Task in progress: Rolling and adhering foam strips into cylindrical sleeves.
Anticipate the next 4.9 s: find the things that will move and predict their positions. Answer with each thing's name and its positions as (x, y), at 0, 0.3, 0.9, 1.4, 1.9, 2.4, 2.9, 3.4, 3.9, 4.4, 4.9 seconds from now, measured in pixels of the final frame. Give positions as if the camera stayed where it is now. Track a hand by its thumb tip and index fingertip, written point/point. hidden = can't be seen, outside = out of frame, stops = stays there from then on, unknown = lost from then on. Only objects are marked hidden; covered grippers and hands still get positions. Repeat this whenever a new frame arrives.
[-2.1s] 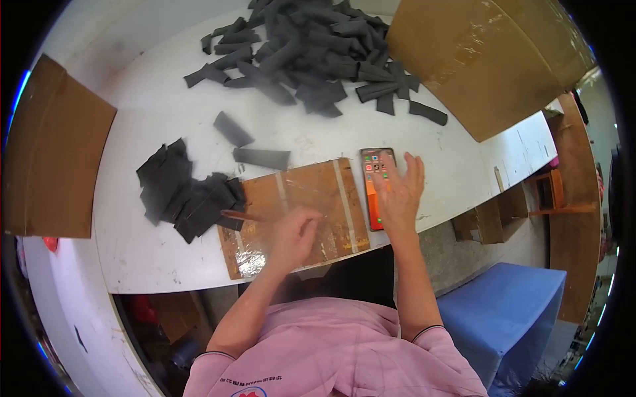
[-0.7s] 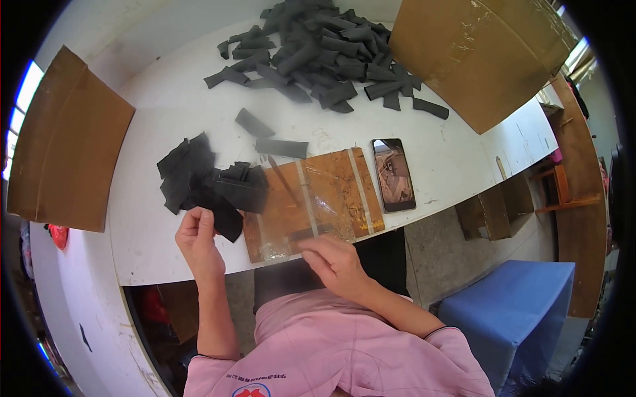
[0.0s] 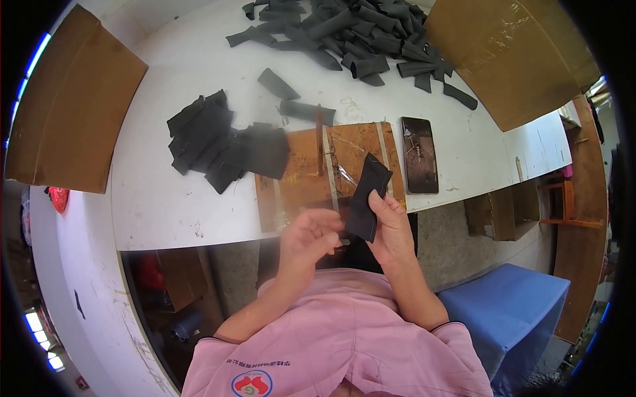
black fabric sleeve: (367, 197) (364, 195) (347, 204) (332, 202) (322, 196) (322, 196) (330, 238) (322, 214) (293, 155) (312, 134) (318, 151)
left hand: (333, 232)/(335, 216) (346, 232)/(343, 218) (335, 224)/(334, 222) (318, 216)/(315, 213) (319, 214)/(317, 211) (319, 214)/(313, 200) (332, 245)/(342, 215) (318, 206)/(313, 198) (275, 140)/(307, 102) (288, 128)/(300, 106) (303, 149)/(307, 133)
right hand: (374, 194)/(367, 190) (371, 192)/(364, 188) (345, 208)/(340, 206) (332, 235)/(335, 224) (335, 220)/(336, 217) (335, 218)/(330, 218) (340, 211)/(336, 221) (331, 205)/(335, 203) (327, 117)/(329, 137) (323, 120)/(328, 140) (323, 136)/(321, 150)

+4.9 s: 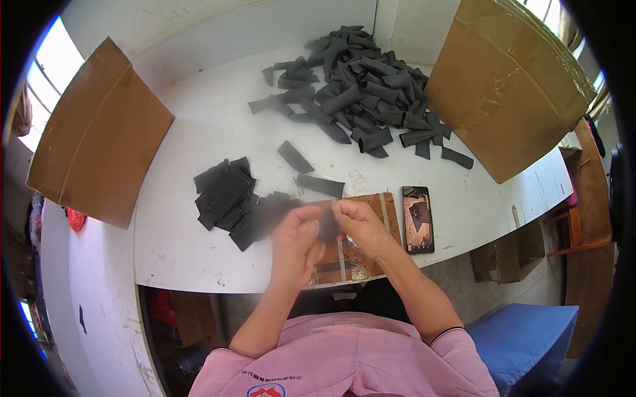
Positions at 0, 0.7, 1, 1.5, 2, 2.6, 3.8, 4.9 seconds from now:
black fabric sleeve: (328, 224) (326, 217) (342, 221) (337, 216) (332, 217) (331, 218) (397, 150) (397, 150)
black fabric sleeve: hidden hidden hidden hidden hidden hidden (285, 214) (346, 271)
left hand: (315, 226)/(319, 212) (326, 220)/(325, 210) (352, 229)/(349, 222) (352, 223)/(354, 214) (332, 218)/(338, 207) (312, 211)/(319, 202) (284, 232)/(282, 228) (327, 258)/(330, 255)
right hand: (332, 214)/(330, 224) (335, 232)/(344, 226) (335, 238)/(336, 233) (331, 235)/(334, 227) (329, 234)/(334, 224) (331, 235)/(342, 228) (340, 259)/(338, 270) (343, 274)/(349, 269)

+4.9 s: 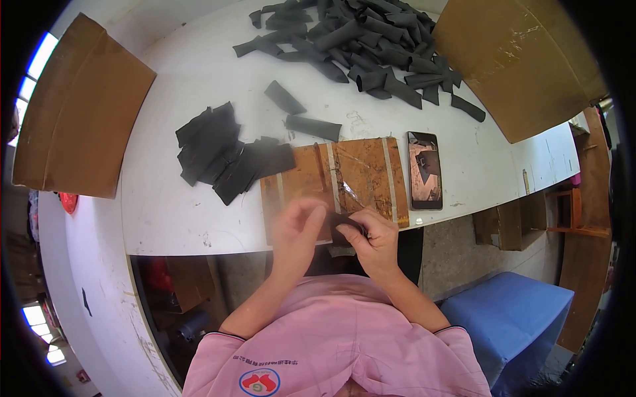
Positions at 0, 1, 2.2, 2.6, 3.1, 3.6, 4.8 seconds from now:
black fabric sleeve: (344, 226) (329, 247) (316, 200) (317, 205) (314, 219) (313, 220) (312, 176)
left hand: (321, 210)/(325, 207) (316, 234)/(316, 232) (314, 234)/(309, 217) (303, 220)/(298, 210) (311, 234)/(303, 215) (301, 217)/(295, 208) (291, 158)/(309, 123)
right hand: (340, 229)/(347, 223) (331, 239)/(331, 227) (334, 220)/(335, 215) (323, 219)/(322, 230) (329, 222)/(328, 224) (329, 219)/(335, 218) (328, 147)/(329, 162)

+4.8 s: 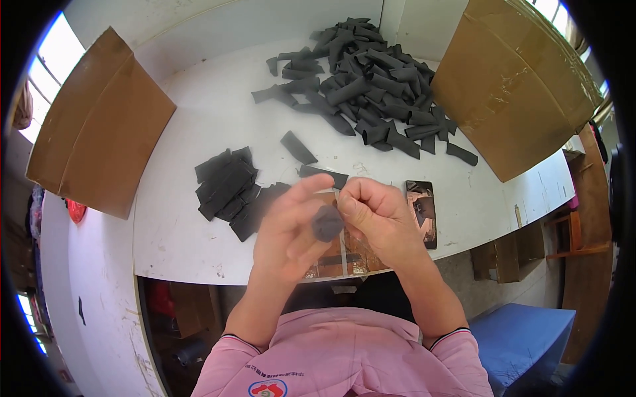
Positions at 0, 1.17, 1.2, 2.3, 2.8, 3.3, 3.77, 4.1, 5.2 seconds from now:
black fabric sleeve: (327, 223) (339, 207) (340, 206) (344, 207) (333, 216) (323, 210) (343, 207) (322, 209) (393, 108)
left hand: (311, 208)/(326, 180) (315, 184)/(316, 172) (319, 190)/(317, 177) (328, 214)/(323, 217) (315, 222)/(316, 211) (305, 222)/(304, 219) (353, 215)/(351, 209) (298, 204)/(305, 196) (267, 220)/(260, 206)
right hand: (340, 201)/(340, 213) (340, 191)/(341, 206) (343, 193)/(343, 208) (345, 191)/(345, 208) (338, 205)/(340, 220) (330, 229)/(344, 216) (340, 228)/(340, 223) (336, 225)/(353, 221) (376, 140)/(365, 139)

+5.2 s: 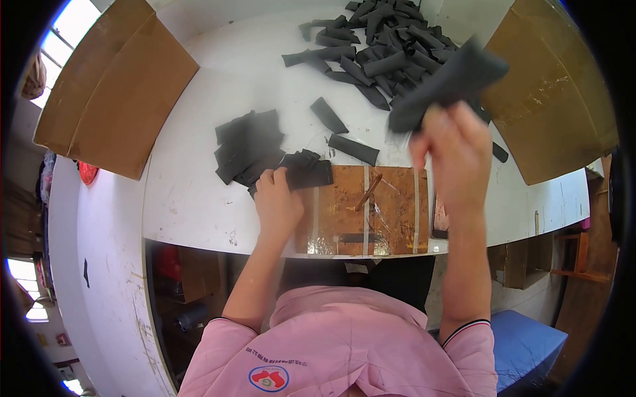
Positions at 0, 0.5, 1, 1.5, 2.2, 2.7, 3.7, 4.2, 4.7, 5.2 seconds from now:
black fabric sleeve: (296, 162) (297, 179) (297, 177) (313, 181) (330, 203) (331, 206) (313, 230) (286, 234) (267, 236) (274, 239)
left hand: (288, 188)/(283, 173) (283, 189)/(281, 194) (284, 211)/(282, 203) (300, 203)/(300, 200) (286, 224)/(293, 220) (299, 231)/(304, 226) (307, 239)/(299, 239) (264, 253)/(255, 246) (250, 253)/(241, 244) (269, 266)/(254, 241)
right hand: (427, 115)/(413, 112) (317, 225)/(315, 228) (298, 188)/(302, 196) (307, 196)/(304, 201) (326, 211)/(318, 202) (331, 206)/(324, 197) (317, 224)/(320, 221) (288, 214)/(285, 210) (279, 243)/(277, 245) (269, 227)/(273, 226)

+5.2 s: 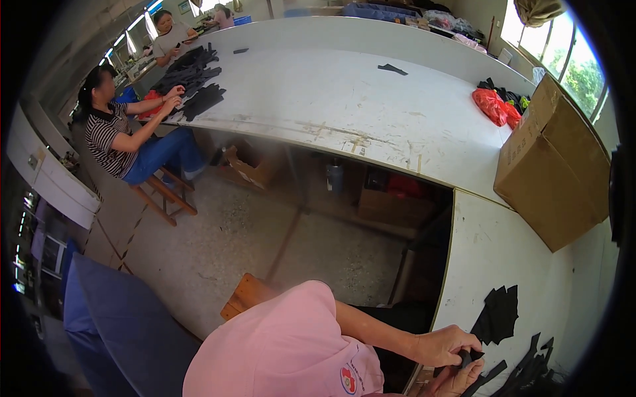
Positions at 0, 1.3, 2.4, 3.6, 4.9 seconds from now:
black fabric sleeve: (463, 359) outside (469, 392) outside hidden
left hand: (455, 361)/(475, 354) outside (473, 387)/(476, 393) outside (465, 375)/(475, 372)
right hand: (468, 353)/(461, 349) outside outside outside outside

